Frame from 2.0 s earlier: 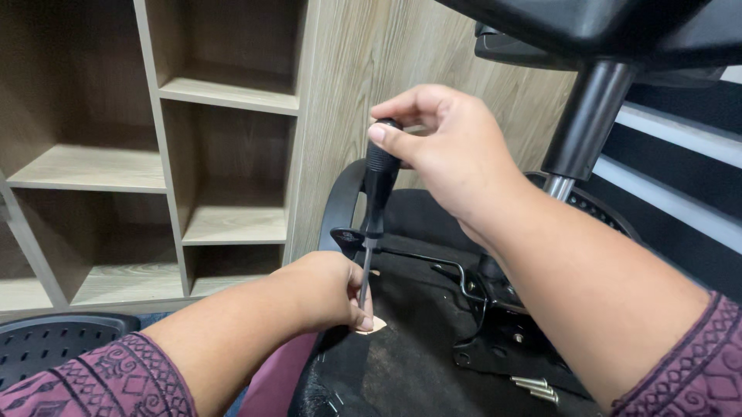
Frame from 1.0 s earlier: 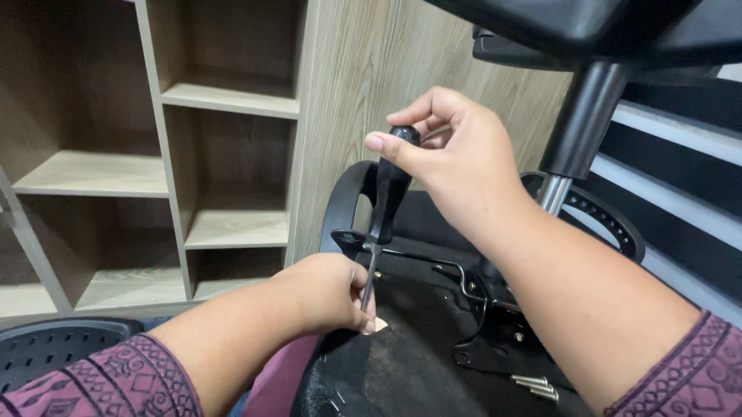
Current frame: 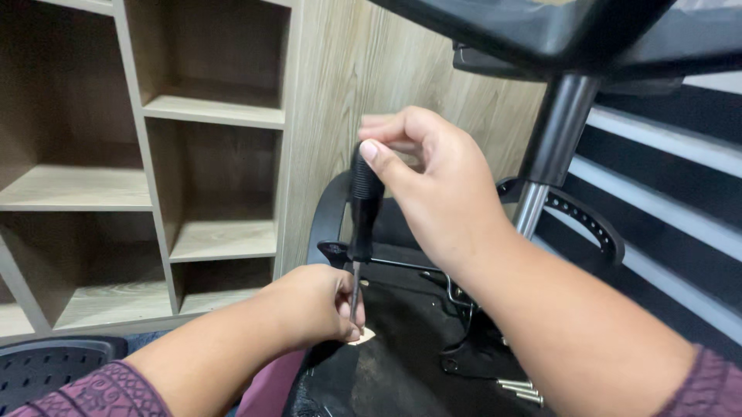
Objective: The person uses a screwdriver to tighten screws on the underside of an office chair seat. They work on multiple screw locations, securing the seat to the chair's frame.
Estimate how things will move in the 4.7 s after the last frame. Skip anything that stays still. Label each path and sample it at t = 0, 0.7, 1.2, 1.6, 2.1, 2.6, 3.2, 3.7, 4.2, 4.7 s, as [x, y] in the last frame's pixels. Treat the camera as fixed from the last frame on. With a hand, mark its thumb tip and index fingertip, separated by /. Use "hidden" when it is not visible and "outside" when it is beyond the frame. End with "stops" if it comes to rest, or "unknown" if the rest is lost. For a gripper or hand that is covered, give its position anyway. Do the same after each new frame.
black-handled screwdriver: [363, 227] [399, 232] [389, 233] [387, 231] [385, 232] [376, 231] [367, 227] [390, 227] [370, 231] [365, 229]
left hand: [352, 338]/[353, 324] [363, 326]/[348, 316] [360, 339]/[356, 331] [355, 332]/[353, 331] [357, 337]/[356, 332] [352, 332]/[356, 330] [357, 337]/[355, 329] [362, 333]/[353, 325] [378, 286]/[356, 285] [353, 337]/[360, 323]
right hand: [356, 149]/[358, 145] [409, 187]/[424, 152] [389, 189]/[411, 151] [398, 172]/[407, 146] [403, 175]/[406, 143] [397, 152]/[393, 144] [365, 151]/[360, 143] [413, 157]/[396, 157] [382, 159]/[376, 141] [377, 168]/[366, 137]

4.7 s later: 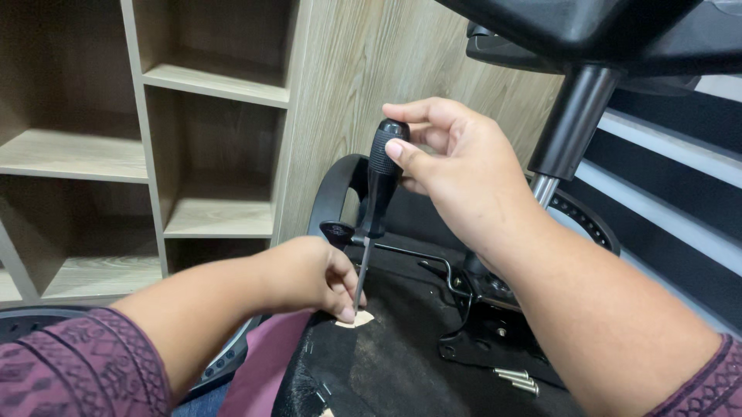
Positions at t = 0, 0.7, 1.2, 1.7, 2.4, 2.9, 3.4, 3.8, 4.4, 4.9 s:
right hand: [393, 147]/[383, 116] [388, 147]/[378, 111] [376, 139]/[366, 110] [359, 141]/[355, 111] [355, 145]/[362, 121] [366, 137]/[370, 113] [341, 149]/[359, 124] [356, 137]/[370, 122] [366, 140]/[389, 124] [358, 140]/[357, 117]

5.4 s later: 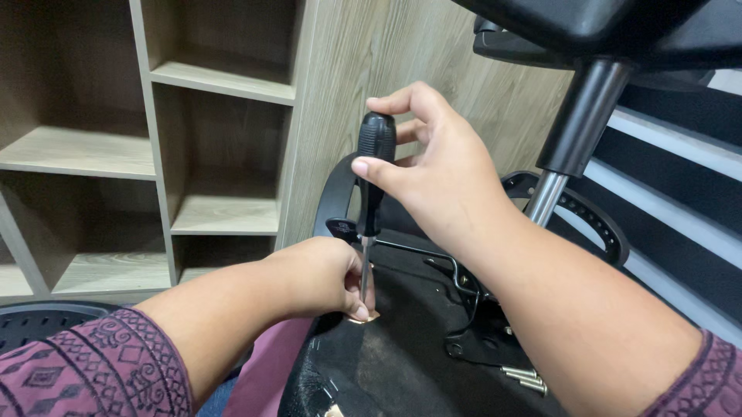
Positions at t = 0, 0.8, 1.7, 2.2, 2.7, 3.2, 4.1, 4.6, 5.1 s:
black-handled screwdriver: [371, 206] [374, 205] [371, 206] [370, 205] [377, 208] [368, 206] [371, 209] [394, 212] [388, 212]
right hand: [359, 163]/[371, 112] [373, 164]/[382, 104] [353, 133]/[381, 115] [377, 122]/[379, 113] [363, 131]/[396, 124] [372, 131]/[375, 117] [378, 127]/[378, 118] [388, 135]/[415, 130] [392, 140]/[409, 126]

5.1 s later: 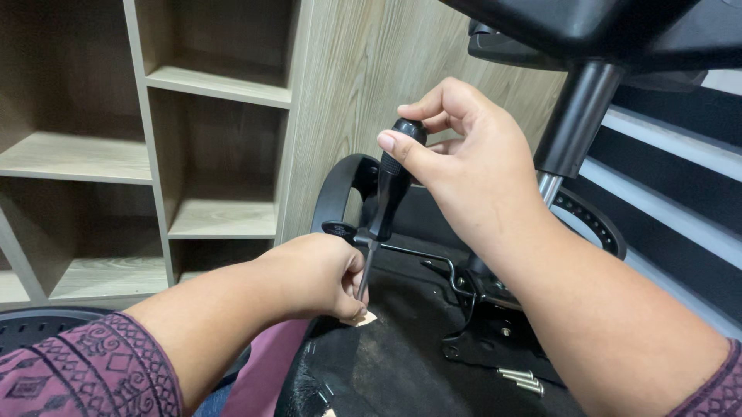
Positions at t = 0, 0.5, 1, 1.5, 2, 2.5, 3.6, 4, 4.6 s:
black-handled screwdriver: [385, 212] [384, 209] [381, 207] [362, 209] [361, 209] [362, 211] [372, 210] [374, 212] [360, 206]
right hand: [388, 141]/[405, 126] [387, 141]/[398, 121] [392, 136]/[395, 117] [348, 144]/[364, 123] [339, 141]/[366, 124] [335, 141]/[374, 121] [372, 155]/[386, 116] [359, 155]/[396, 127] [350, 134]/[351, 113]

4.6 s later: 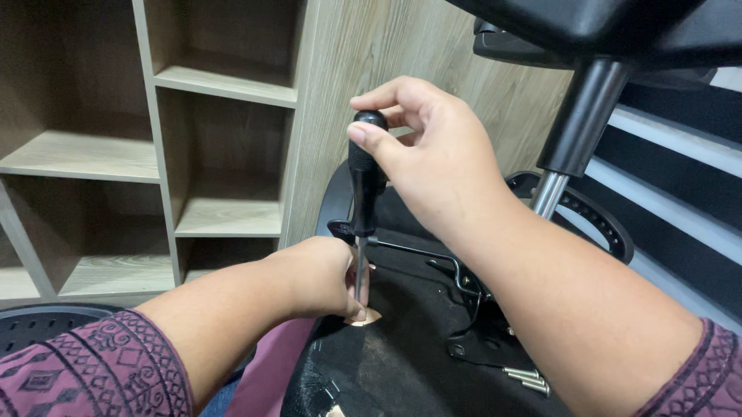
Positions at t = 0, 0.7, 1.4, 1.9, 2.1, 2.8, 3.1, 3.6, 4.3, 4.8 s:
black-handled screwdriver: [364, 206] [383, 211] [385, 193] [396, 215] stops
left hand: [355, 321]/[350, 308] [356, 317]/[361, 309] [369, 325]/[361, 313] [368, 327]/[361, 311] [369, 328]/[361, 312] [374, 326]/[357, 305] stops
right hand: [354, 135]/[355, 114] [363, 134]/[401, 124] [358, 198]/[397, 119] [391, 189]/[419, 113] [388, 190]/[414, 111] [399, 156]/[402, 103] [403, 156]/[407, 107] [403, 157]/[406, 107] [410, 152]/[411, 109] [412, 152]/[413, 109]

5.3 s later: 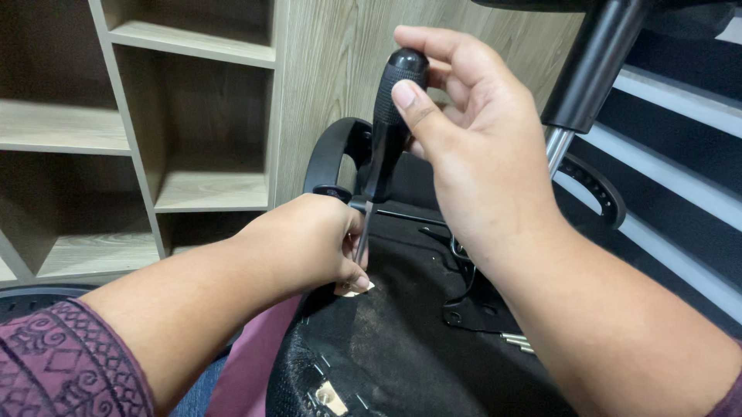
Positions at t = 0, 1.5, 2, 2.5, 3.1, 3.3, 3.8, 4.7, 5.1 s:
left hand: [366, 291]/[350, 268] [352, 297]/[338, 276] [354, 291]/[347, 267] [323, 269]/[343, 265] [314, 250]/[336, 245] [317, 249]/[336, 247] [328, 254]/[341, 249] [351, 275]/[350, 268] [338, 285]/[347, 273]
right hand: [397, 91]/[396, 35] [380, 109]/[382, 40] [388, 104]/[390, 41] [401, 101]/[398, 44] [412, 104]/[411, 53] [419, 106]/[419, 54] [406, 117]/[428, 81] [400, 106]/[412, 88] [406, 76]/[395, 70]

